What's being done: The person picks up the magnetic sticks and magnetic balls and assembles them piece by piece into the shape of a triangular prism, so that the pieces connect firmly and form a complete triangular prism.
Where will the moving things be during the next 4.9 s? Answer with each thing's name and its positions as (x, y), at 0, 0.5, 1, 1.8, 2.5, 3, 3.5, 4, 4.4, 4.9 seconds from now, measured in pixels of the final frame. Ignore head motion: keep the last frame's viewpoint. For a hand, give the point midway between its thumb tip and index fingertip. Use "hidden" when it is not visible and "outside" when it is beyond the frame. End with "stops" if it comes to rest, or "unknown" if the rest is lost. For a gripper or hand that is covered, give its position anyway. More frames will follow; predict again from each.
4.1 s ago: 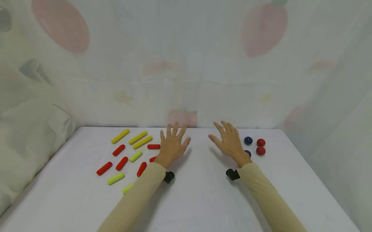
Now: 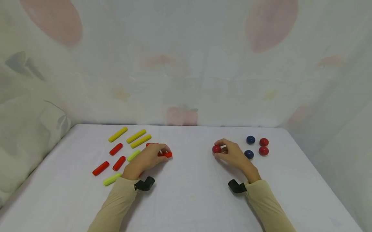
short red magnetic stick: (166, 155) (171, 156) (175, 158) (181, 161) (185, 164) (184, 165) (185, 166) (185, 166) (185, 166) (182, 167)
red magnetic ball: (217, 150) (211, 152) (206, 156) (199, 160) (196, 162) (195, 164) (194, 162) (191, 160) (190, 159) (187, 158)
left hand: (164, 157) (169, 158) (174, 160) (180, 163) (183, 166) (182, 168) (184, 166) (185, 164) stops
right hand: (212, 150) (206, 153) (201, 157) (193, 162) (190, 165) (191, 165) (196, 158) (206, 159) (217, 161) (229, 160)

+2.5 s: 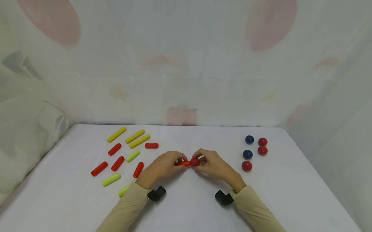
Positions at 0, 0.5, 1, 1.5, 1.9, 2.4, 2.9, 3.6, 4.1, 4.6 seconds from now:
short red magnetic stick: (184, 164) (183, 165) (184, 166) (184, 166) (184, 166) (181, 167) (183, 169) (185, 169) (192, 168) (194, 167)
red magnetic ball: (195, 162) (194, 164) (193, 162) (190, 160) (189, 159) (186, 158) (183, 157) (182, 157) (181, 161) (182, 163)
red magnetic ball: (247, 166) (247, 166) (247, 166) (247, 166) (247, 166) (247, 166) (247, 166) (245, 166) (238, 168) (235, 167)
left hand: (182, 166) (181, 168) (183, 166) (184, 164) (184, 163) (183, 163) (179, 159) (179, 162) (179, 164) (182, 166)
right hand: (189, 165) (190, 165) (195, 158) (205, 158) (216, 161) (228, 160) (234, 165) (237, 170) (230, 169) (229, 170)

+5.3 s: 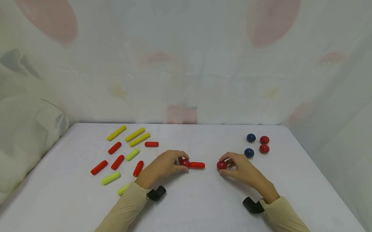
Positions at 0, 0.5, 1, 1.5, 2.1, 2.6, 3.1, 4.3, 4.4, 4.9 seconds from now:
red magnetic ball: (221, 166) (216, 168) (213, 170) (213, 170) (212, 170) (211, 170) (209, 167) (208, 166) (209, 165) (212, 163)
short red magnetic stick: (152, 144) (152, 144) (152, 144) (152, 144) (152, 144) (152, 144) (152, 144) (158, 152) (159, 153) (164, 155)
left hand: (184, 167) (186, 169) (187, 171) (183, 163) (173, 155) (166, 151) (159, 150) (157, 154) (157, 154) (161, 157)
right hand: (217, 168) (211, 171) (208, 172) (207, 173) (207, 173) (205, 172) (203, 169) (203, 168) (203, 167) (206, 165)

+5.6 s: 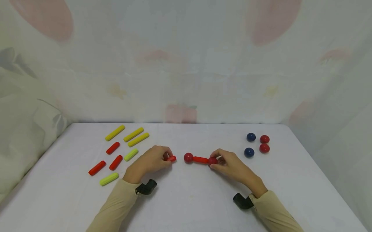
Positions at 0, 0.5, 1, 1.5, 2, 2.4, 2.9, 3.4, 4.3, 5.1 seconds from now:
red magnetic ball: (213, 162) (213, 162) (213, 163) (212, 165) (212, 164) (212, 162) (211, 161) (209, 159) (206, 155) (206, 155)
short red magnetic stick: (171, 159) (175, 160) (179, 163) (182, 163) (183, 166) (184, 170) (186, 174) stops
blue magnetic ball: (249, 152) (249, 152) (249, 152) (249, 152) (249, 152) (249, 152) (249, 152) (249, 152) (249, 152) (239, 154)
left hand: (167, 161) (171, 163) (176, 165) (180, 164) (181, 165) (180, 162) (184, 168) stops
right hand: (207, 164) (206, 163) (206, 165) (206, 166) (205, 166) (206, 164) (206, 163) (211, 158) (237, 153) (233, 155)

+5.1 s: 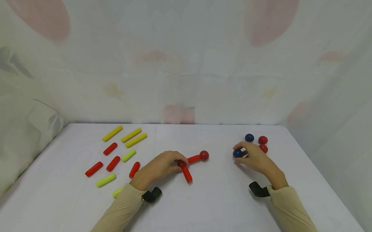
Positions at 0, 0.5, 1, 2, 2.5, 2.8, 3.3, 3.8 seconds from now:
red magnetic ball: (204, 155) (204, 155) (204, 156) (204, 154) (204, 154) (203, 153) (206, 159) (207, 163)
blue magnetic ball: (238, 154) (228, 157) (217, 162) (198, 178) (196, 181) (195, 182) (189, 188) (184, 189)
right hand: (231, 156) (222, 159) (213, 165) (193, 181) (190, 185) (189, 186) (197, 168) (201, 166)

